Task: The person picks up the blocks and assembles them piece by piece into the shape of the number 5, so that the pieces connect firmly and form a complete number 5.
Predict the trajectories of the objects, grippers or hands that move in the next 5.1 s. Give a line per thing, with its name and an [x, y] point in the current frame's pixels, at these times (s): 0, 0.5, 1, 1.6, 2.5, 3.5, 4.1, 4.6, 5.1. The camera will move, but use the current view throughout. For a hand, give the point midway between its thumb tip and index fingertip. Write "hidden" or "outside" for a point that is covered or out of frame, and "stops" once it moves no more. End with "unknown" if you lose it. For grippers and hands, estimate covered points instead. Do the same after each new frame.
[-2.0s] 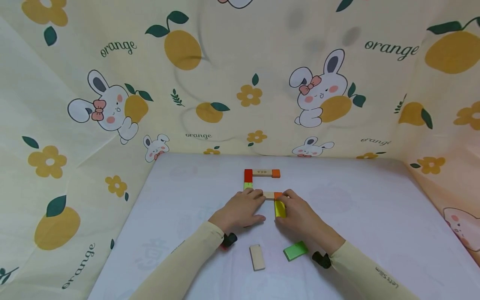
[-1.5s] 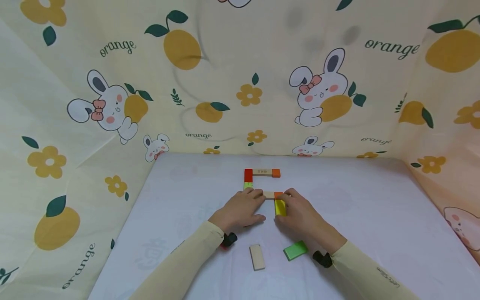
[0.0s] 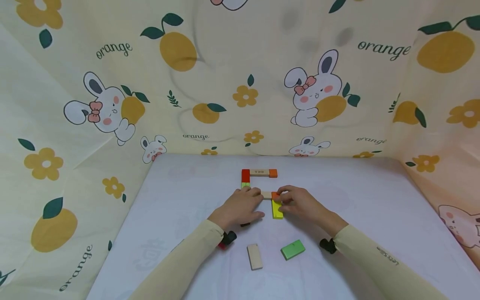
green rectangular block: [293, 249] [293, 249] [298, 249] [294, 245] [277, 225] [276, 225] stops
left hand: [268, 206] [275, 211] [305, 252] [297, 245] [280, 226] [278, 226] [265, 240] [261, 256] [261, 252]

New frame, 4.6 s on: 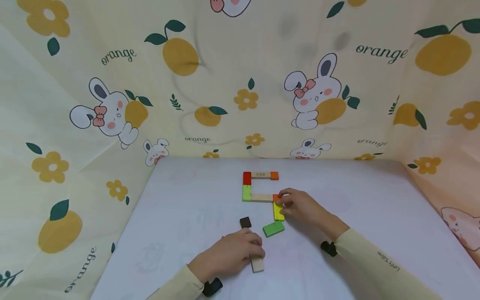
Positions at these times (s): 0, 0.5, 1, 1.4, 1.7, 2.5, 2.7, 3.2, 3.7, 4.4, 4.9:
plain pale wooden block: [257, 263] [258, 257] [255, 231] [260, 238] [256, 231] stops
left hand: [262, 259] [263, 254] [259, 231] [264, 237] [259, 231] [260, 231] [260, 231] [261, 231] [260, 231] [260, 230] [259, 226]
right hand: [282, 209] [282, 209] [283, 209] [282, 209] [282, 209] [283, 208] [281, 221] [273, 237] stops

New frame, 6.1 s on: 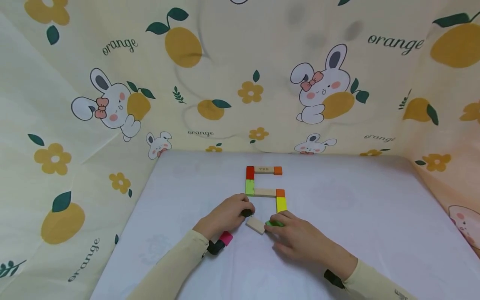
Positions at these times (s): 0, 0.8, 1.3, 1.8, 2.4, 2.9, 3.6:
small pink square block: [226, 238] [226, 238] [226, 238] [227, 233] [234, 203] [242, 201] [244, 205]
left hand: [255, 215] [243, 223] [232, 240] [234, 234] [242, 205] [249, 202] [254, 207]

